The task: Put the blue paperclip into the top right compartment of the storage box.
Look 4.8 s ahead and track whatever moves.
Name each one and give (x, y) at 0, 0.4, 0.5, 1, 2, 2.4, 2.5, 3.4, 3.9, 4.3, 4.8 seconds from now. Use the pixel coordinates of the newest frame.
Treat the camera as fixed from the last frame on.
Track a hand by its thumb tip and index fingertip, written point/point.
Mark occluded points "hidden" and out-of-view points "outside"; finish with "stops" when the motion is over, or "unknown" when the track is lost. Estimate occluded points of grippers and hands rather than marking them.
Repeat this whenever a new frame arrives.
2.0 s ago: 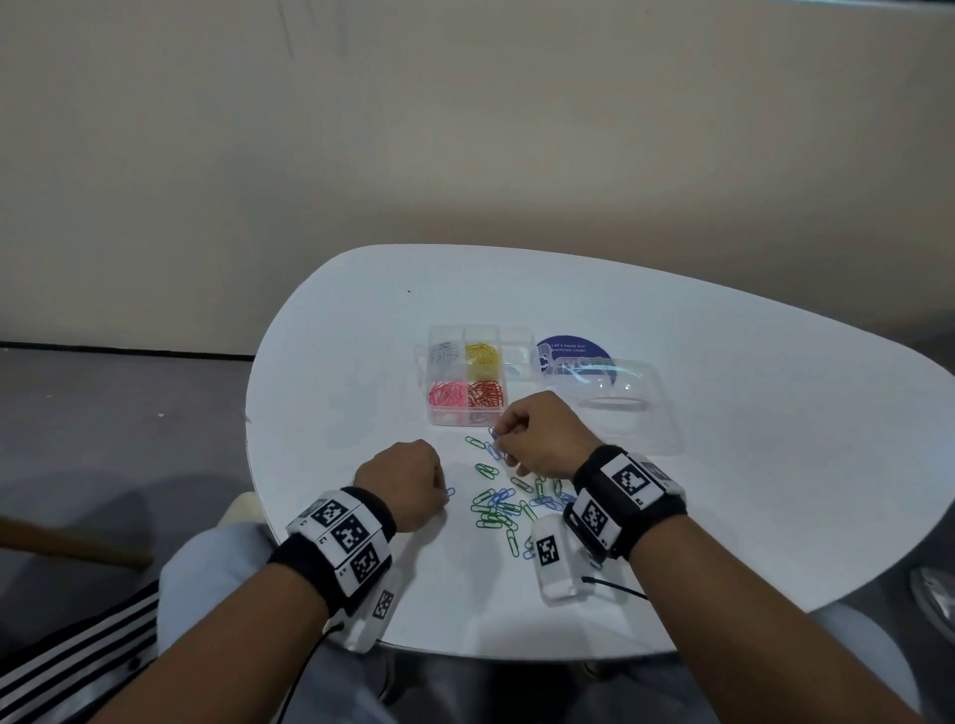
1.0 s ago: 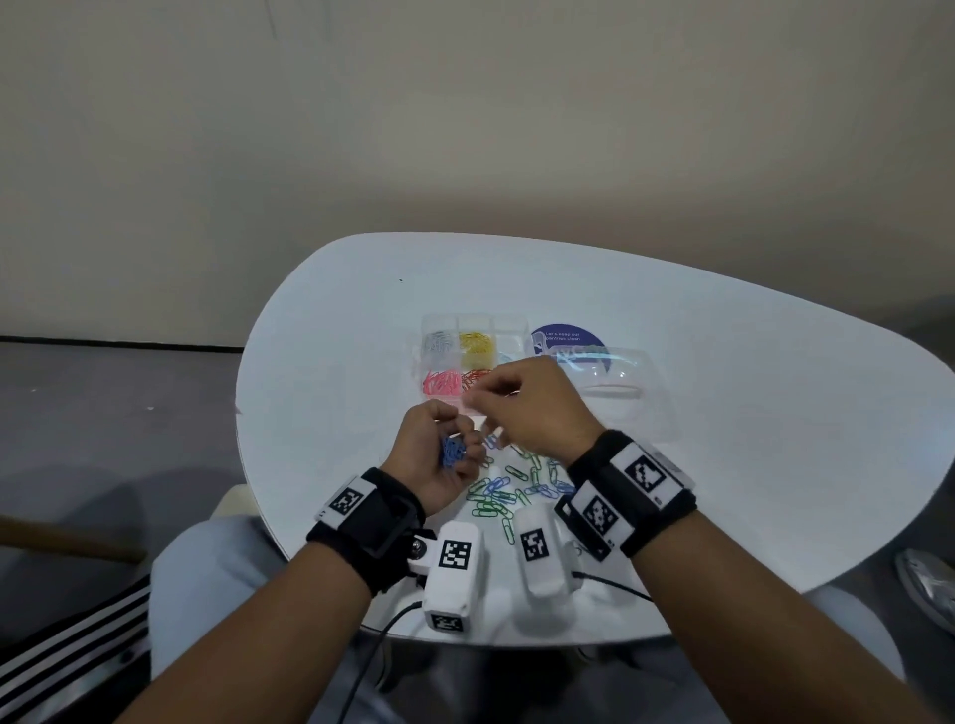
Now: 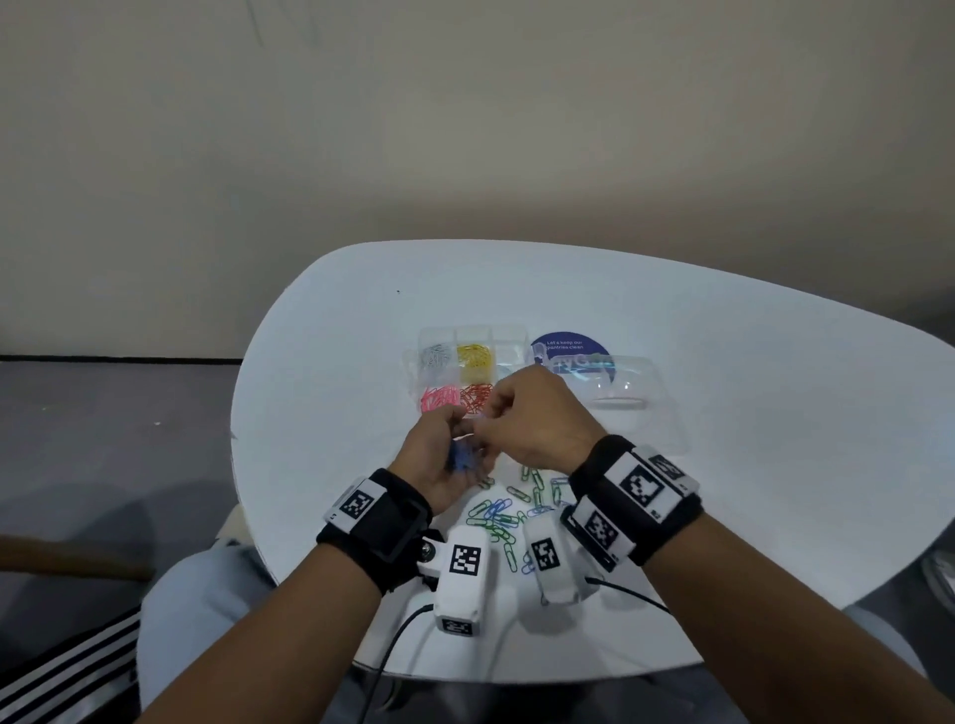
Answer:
bunch of blue paperclips: (463, 455) (484, 414) (489, 404) (512, 360) stops
left hand: (467, 416)/(481, 423) (503, 278)/(499, 299) (507, 270)/(512, 290) (513, 285)/(533, 300) (503, 494)/(498, 493) (517, 502)/(505, 504) (523, 504)/(505, 508) (529, 502)/(527, 503) (520, 515)/(513, 507) (513, 477)/(502, 489) (508, 493)/(513, 499)
right hand: (475, 425)/(492, 435) (603, 362)/(607, 378) (620, 389)/(625, 401) (654, 430)/(659, 441) (560, 451)/(563, 453) (557, 461)/(559, 470) (562, 461)/(563, 470) (563, 509)/(554, 513) (558, 511)/(555, 519) (570, 497)/(564, 488) (549, 532)/(557, 530)

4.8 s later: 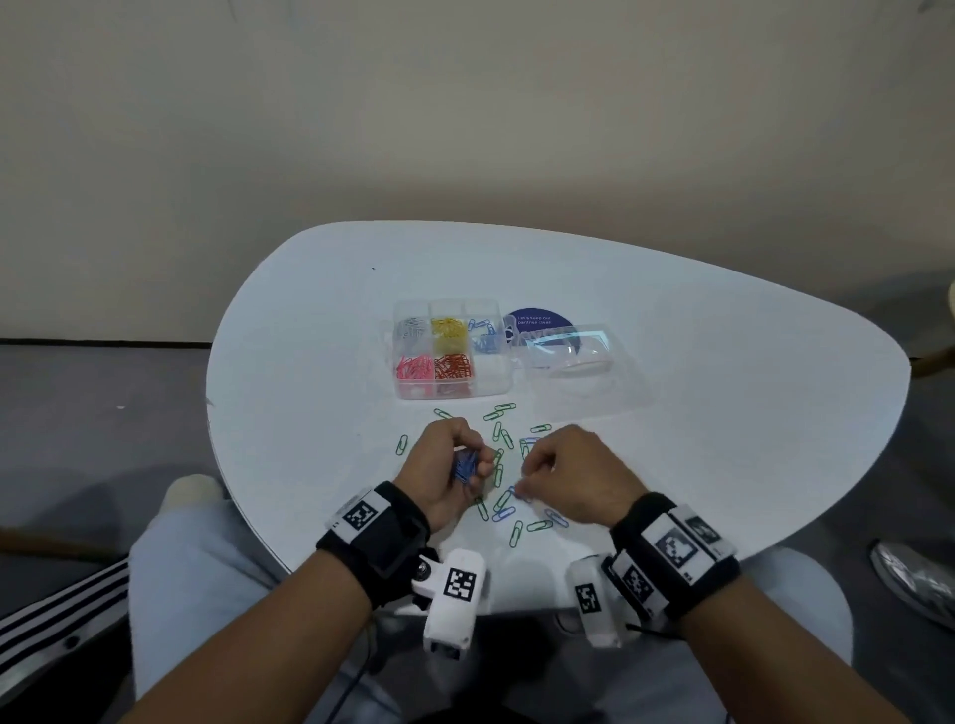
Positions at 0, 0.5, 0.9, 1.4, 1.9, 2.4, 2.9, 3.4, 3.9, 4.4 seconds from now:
bunch of blue paperclips: (466, 464) (483, 469) (497, 473) (515, 477) hidden hidden hidden hidden (490, 429) (496, 433)
left hand: (478, 447)/(483, 450) (511, 521)/(513, 505) (506, 481)/(507, 495) (528, 450)/(547, 463) (519, 391)/(515, 430) (538, 438)/(535, 435) (532, 451)/(514, 458) (533, 413)/(528, 424) (509, 414)/(503, 408) (506, 415)/(523, 414)
right hand: (516, 482)/(523, 480) (525, 506)/(528, 508) (541, 481)/(544, 490) (522, 452)/(532, 456) (540, 458)/(546, 466) (598, 436)/(592, 429) (588, 448)/(564, 444) (566, 457)/(565, 459) (571, 466)/(561, 463) (566, 467)/(561, 458)

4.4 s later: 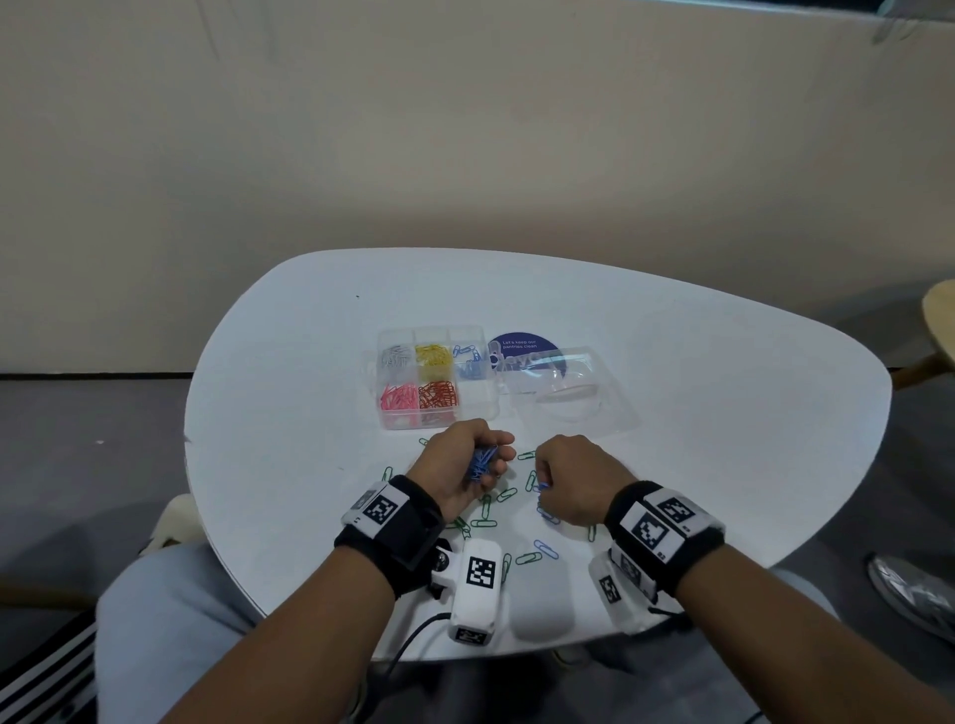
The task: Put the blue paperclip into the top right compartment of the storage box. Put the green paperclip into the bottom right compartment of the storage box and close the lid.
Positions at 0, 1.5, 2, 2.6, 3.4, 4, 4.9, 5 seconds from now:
bunch of blue paperclips: (482, 461) (469, 355) stops
bunch of green paperclips: hidden (491, 467) (491, 467) (491, 467) (491, 467) (491, 467) (482, 488) (488, 492)
left hand: (491, 444)/(509, 442) (459, 299)/(473, 301) (528, 502)/(525, 501) (550, 551)/(549, 522) (500, 444)/(495, 461) (415, 341)/(420, 350) (456, 483)/(455, 447) (474, 486)/(475, 447)
right hand: (555, 495)/(549, 485) (586, 445)/(590, 454) (548, 500)/(550, 503) (570, 480)/(569, 487) (551, 437)/(547, 439) (563, 368)/(559, 368) (527, 496)/(524, 467) (500, 499)/(490, 465)

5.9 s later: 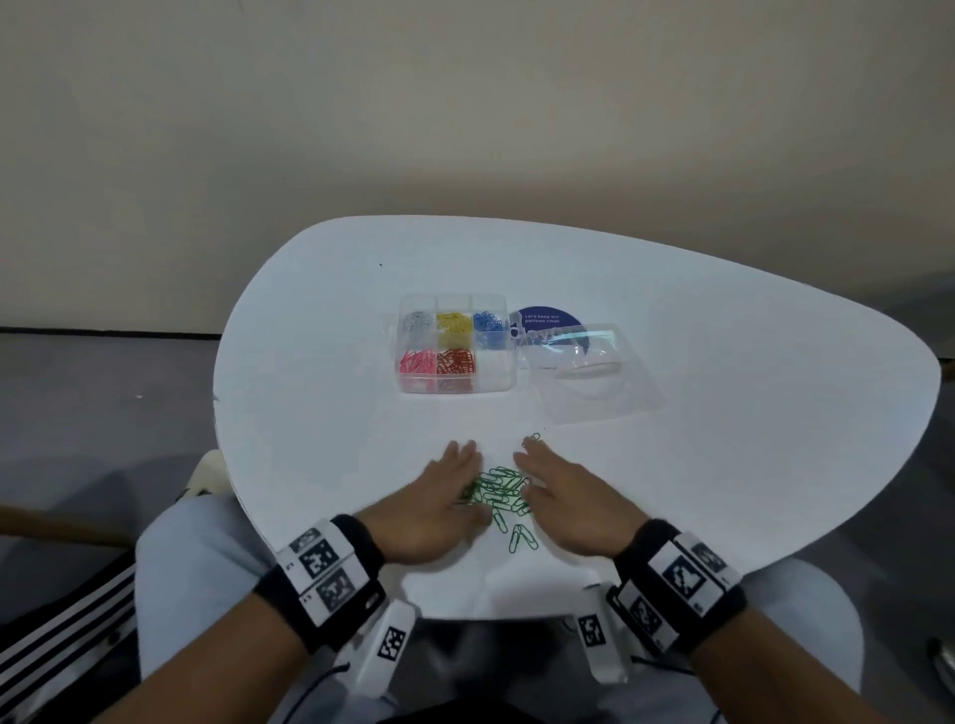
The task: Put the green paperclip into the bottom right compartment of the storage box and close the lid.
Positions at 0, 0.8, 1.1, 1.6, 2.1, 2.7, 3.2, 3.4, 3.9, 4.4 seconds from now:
bunch of green paperclips: (501, 490) (495, 486) (497, 478) (501, 404) (492, 361) stops
left hand: (492, 507)/(483, 445) (500, 541)/(464, 485) (485, 491)/(475, 496) (492, 413)/(498, 408) (474, 348)/(484, 344) (485, 504)/(466, 464) (470, 457)/(482, 456) (472, 452)/(470, 455) (475, 471)/(454, 468) (496, 362)/(488, 372)
right hand: (524, 483)/(512, 450) (519, 531)/(525, 445) (504, 493)/(486, 475) (506, 416)/(499, 411) (516, 345)/(522, 351) (490, 463)/(510, 440) (506, 456)/(503, 444) (505, 455)/(502, 450) (510, 362)/(521, 360) (537, 367)/(547, 378)

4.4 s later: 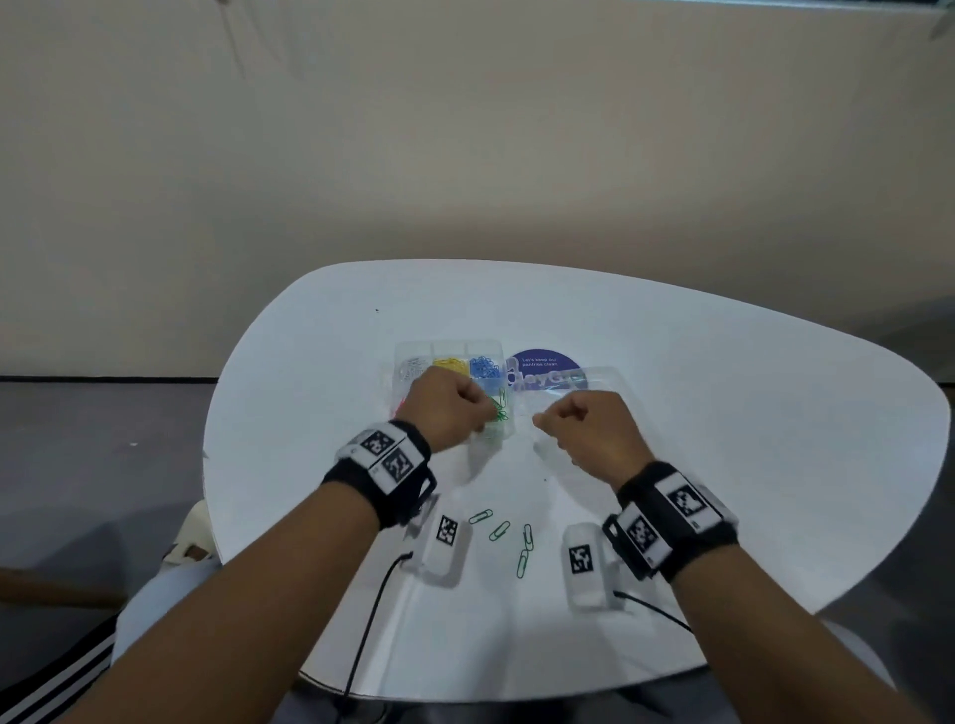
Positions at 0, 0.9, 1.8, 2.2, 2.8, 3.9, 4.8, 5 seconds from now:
left hand: (493, 412)/(485, 423) (456, 398)/(444, 396) (516, 524)/(471, 516) (478, 513)/(475, 513) (462, 513)/(454, 524) (466, 495)/(473, 495) (469, 379)/(478, 380) (409, 387)/(421, 355)
right hand: (535, 417)/(546, 428) (505, 496)/(504, 486) (533, 542)/(516, 515) (560, 539)/(556, 547) (537, 562)/(537, 567) (503, 481)/(499, 482) (509, 413)/(503, 416) (548, 380)/(548, 388)

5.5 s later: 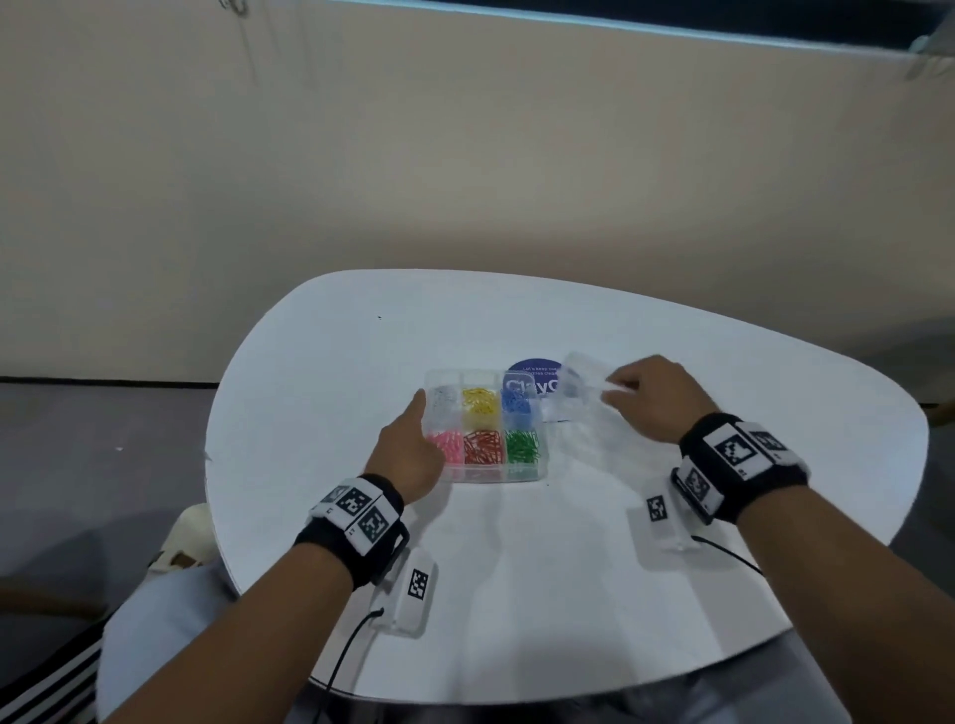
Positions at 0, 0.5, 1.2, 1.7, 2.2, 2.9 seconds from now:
clear compartment storage box: (482, 425) (485, 434) (479, 440) (483, 438) (494, 440) (495, 460)
clear plastic lid: (600, 406) (493, 406) (483, 417) (487, 414) (493, 422) (496, 442)
left hand: (431, 439)/(421, 389) (437, 408)/(430, 383) (425, 411)/(414, 384) (431, 412)/(423, 395) (433, 387)/(427, 414) (441, 410)/(405, 440)
right hand: (604, 395)/(604, 398) (481, 409)/(483, 415) (471, 419)/(472, 427) (475, 420)/(476, 427) (546, 391)/(555, 414) (546, 414)/(577, 436)

